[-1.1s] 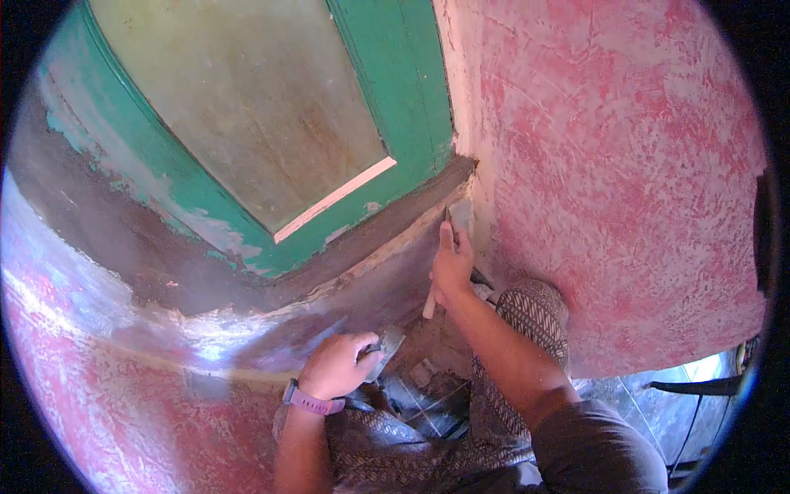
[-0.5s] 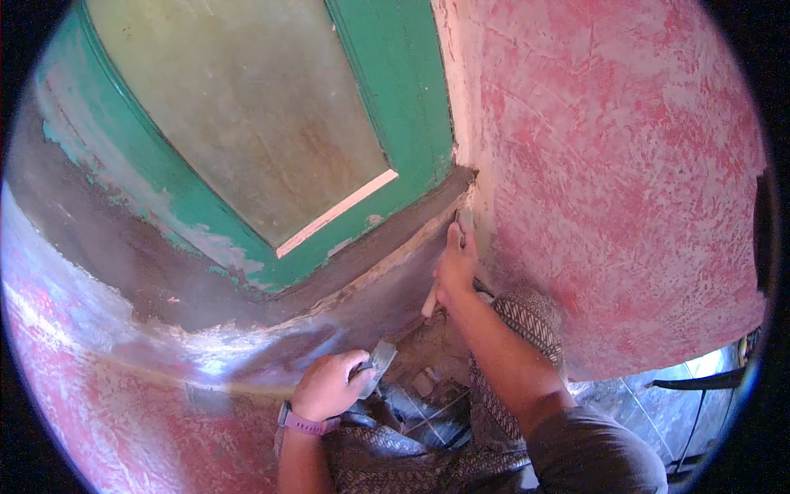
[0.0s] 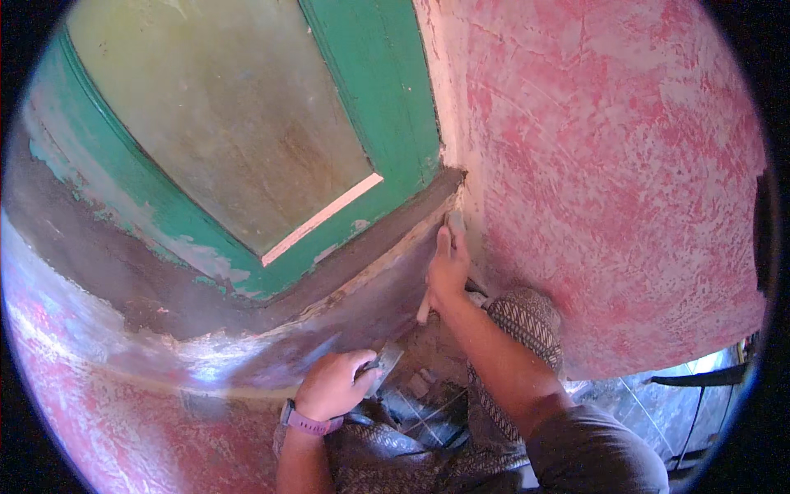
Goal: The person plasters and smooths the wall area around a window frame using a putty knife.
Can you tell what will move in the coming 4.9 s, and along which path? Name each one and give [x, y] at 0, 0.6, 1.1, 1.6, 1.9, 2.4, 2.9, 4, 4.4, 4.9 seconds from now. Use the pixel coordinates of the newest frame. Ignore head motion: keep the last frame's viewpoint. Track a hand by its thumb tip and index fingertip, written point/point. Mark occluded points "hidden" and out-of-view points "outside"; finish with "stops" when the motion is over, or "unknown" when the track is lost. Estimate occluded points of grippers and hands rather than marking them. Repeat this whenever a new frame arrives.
wooden-handled putty knife: [444, 259] [444, 258] [442, 260] [446, 256] [438, 264] [436, 263] [433, 265] [433, 266] [447, 245] [451, 242]
right hand: [441, 230]/[443, 222] [441, 234]/[443, 228] [439, 238]/[439, 230] [446, 229]/[450, 220] [436, 242]/[441, 231] [434, 239]/[442, 230] [435, 237]/[443, 224] [428, 243]/[436, 233] [447, 221]/[448, 215] [452, 212]/[456, 205]

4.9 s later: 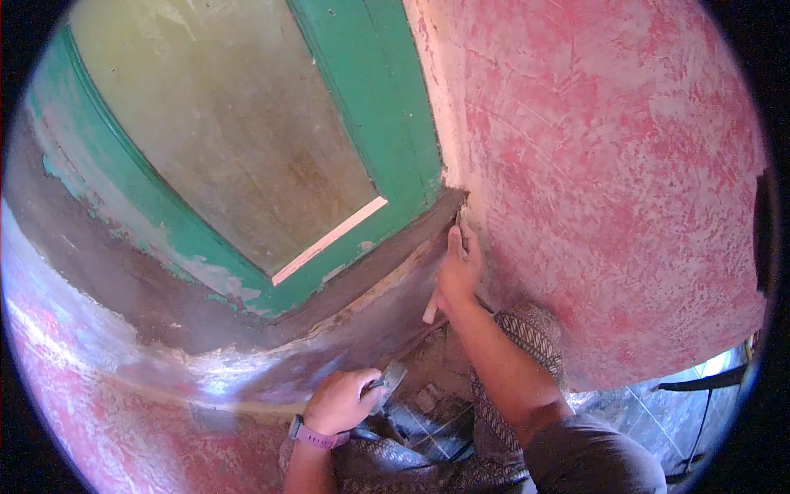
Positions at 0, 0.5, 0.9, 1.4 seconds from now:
wooden-handled putty knife: [453, 261] [412, 329] [385, 343] [399, 367]
dark-handled metal trowel: [386, 383] [379, 374] [360, 384] [357, 387]
left hand: [384, 391]/[379, 378] [383, 375]/[376, 368] [358, 381]/[349, 379] [364, 388]/[361, 378]
right hand: [453, 232]/[457, 224] [399, 310]/[404, 296] [366, 334]/[366, 306] [382, 359]/[370, 330]

